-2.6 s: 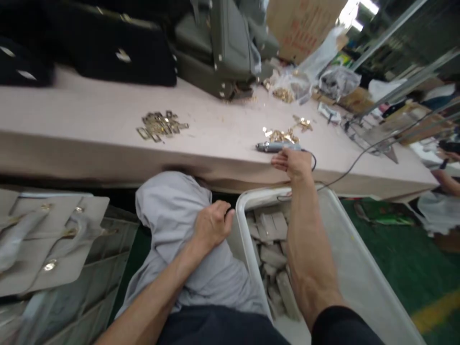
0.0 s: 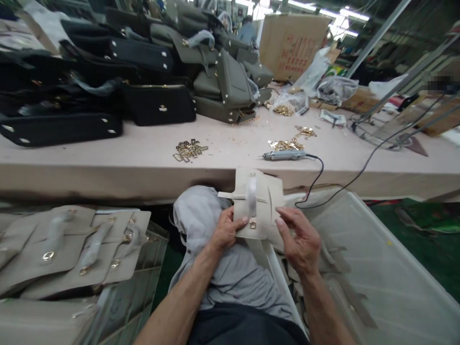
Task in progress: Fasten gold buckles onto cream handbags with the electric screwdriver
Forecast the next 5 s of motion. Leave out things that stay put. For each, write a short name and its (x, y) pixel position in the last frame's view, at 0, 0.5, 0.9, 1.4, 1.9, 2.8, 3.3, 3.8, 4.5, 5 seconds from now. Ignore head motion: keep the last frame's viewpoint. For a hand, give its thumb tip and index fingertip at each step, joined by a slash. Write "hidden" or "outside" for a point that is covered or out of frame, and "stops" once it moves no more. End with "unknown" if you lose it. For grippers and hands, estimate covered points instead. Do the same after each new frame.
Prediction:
cream handbag: (259, 204) (252, 221) (258, 215) (263, 216) (268, 219) (249, 246) (246, 252) (252, 258) (253, 263) (244, 271)
left hand: (251, 220)/(250, 212) (233, 228)/(233, 214) (228, 225)/(233, 211) (234, 217)/(236, 212) (240, 218)/(243, 214) (243, 241)/(240, 220) (245, 247)/(243, 233) (254, 258)/(251, 247) unknown
right hand: (277, 224)/(277, 210) (272, 232)/(265, 228) (276, 233)/(276, 221) (284, 234)/(288, 216) (300, 231)/(296, 218) (267, 239)/(261, 227) (263, 247)/(262, 230) (264, 246)/(266, 238) (278, 248)/(269, 227) (260, 264)/(247, 253)

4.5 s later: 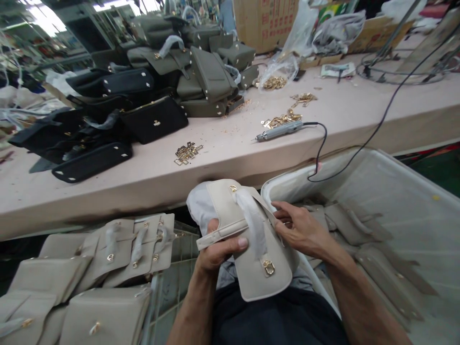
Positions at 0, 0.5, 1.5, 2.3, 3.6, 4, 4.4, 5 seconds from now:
cream handbag: (255, 240) (240, 246) (242, 228) (230, 219) (242, 222) (241, 222) (240, 220) (236, 220)
right hand: (276, 222)/(267, 206) (257, 238)/(248, 232) (255, 197)/(256, 193) (255, 190)/(258, 192) (260, 190)/(261, 194) (262, 192)/(261, 194) (259, 189)/(258, 192) (254, 189)/(254, 189)

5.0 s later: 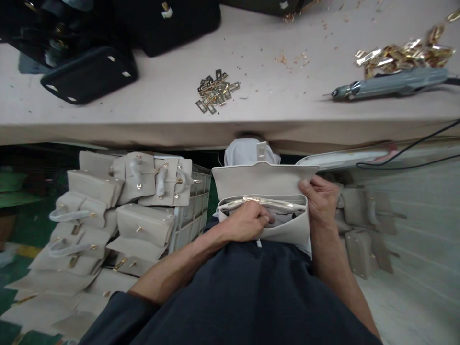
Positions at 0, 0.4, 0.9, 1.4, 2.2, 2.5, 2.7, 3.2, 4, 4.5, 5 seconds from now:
cream handbag: (264, 207) (266, 206) (266, 206) (266, 200) (262, 205) (264, 206) (274, 209) (285, 216) (286, 216) (286, 217) (277, 214)
left hand: (266, 220)/(273, 228) (261, 221)/(272, 218) (263, 219)/(257, 223) (250, 209)/(253, 208) (238, 200)/(237, 197) (240, 195)/(245, 190) (252, 195)/(255, 194) (266, 208)/(264, 207) (279, 225)/(283, 228) (296, 228)/(292, 220) (289, 236)/(279, 227)
right hand: (301, 182)/(296, 177) (300, 183)/(297, 176) (299, 180)/(295, 177) (291, 174)/(289, 174) (288, 180)/(288, 177) (292, 180)/(291, 179) (304, 182)/(300, 181) (326, 196)/(321, 195) (323, 195)/(320, 193) (322, 198)/(320, 201) (318, 197)/(315, 194)

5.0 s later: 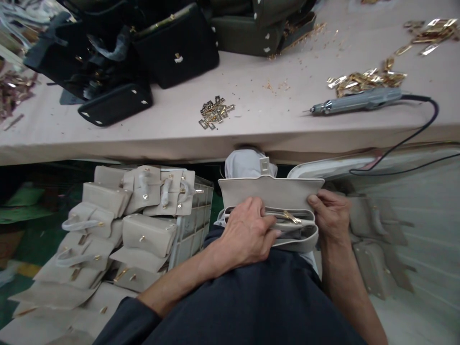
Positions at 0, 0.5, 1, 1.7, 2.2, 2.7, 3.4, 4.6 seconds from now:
left hand: (281, 234)/(273, 227) (280, 247)/(267, 241) (289, 265)/(270, 258) (289, 255)/(279, 238) (247, 176)/(241, 161) (251, 183)/(255, 182) (253, 187)/(256, 188) (265, 183)/(272, 180)
right hand: (308, 198)/(306, 196) (308, 201)/(308, 199) (309, 202)/(309, 203) (309, 199)/(309, 198) (301, 188)/(300, 187) (310, 185)/(312, 172) (277, 189)/(274, 179) (292, 194)/(286, 192)

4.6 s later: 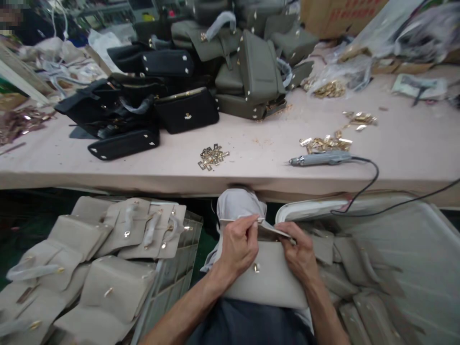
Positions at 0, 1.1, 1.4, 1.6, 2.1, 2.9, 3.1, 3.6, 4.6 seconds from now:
cream handbag: (264, 264) (253, 254) (255, 272) (254, 266) stops
gold buckle: hidden (303, 140) (303, 144) (285, 153) (275, 164) (264, 216) (260, 227) (261, 234) (257, 229)
left hand: (254, 225)/(261, 222) (259, 236)/(258, 229) (258, 239)/(258, 230) (261, 237)/(260, 229) (264, 233)/(260, 224) (265, 229)/(263, 222) (264, 230)/(264, 223) stops
right hand: (280, 237)/(274, 234) (305, 142)/(304, 137) (302, 140)/(304, 141) (288, 152)/(285, 152) (276, 167)/(273, 165) (266, 213)/(264, 210) (263, 222)/(258, 219) (259, 228)/(257, 226) (263, 240)/(256, 227)

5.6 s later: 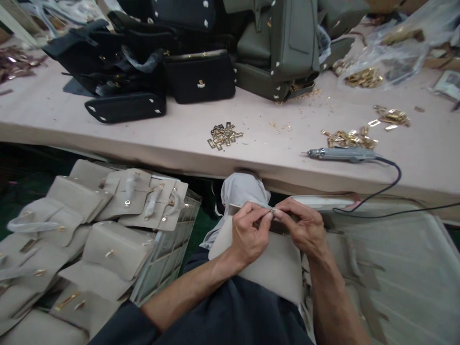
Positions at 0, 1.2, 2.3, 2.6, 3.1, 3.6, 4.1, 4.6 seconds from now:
cream handbag: (260, 253) (261, 250) (262, 251) (261, 251) (261, 250) (258, 248) (246, 236) (238, 231)
gold buckle: (273, 213) (274, 209) (274, 207) (273, 207) (273, 204) (272, 207) (260, 190) hidden
right hand: (277, 213)/(276, 216) (275, 207)/(273, 210) (278, 203)/(276, 205) (277, 204)/(275, 205) (272, 208)/(274, 203) (275, 200)/(274, 204) (259, 186)/(262, 191) (223, 141)/(226, 140)

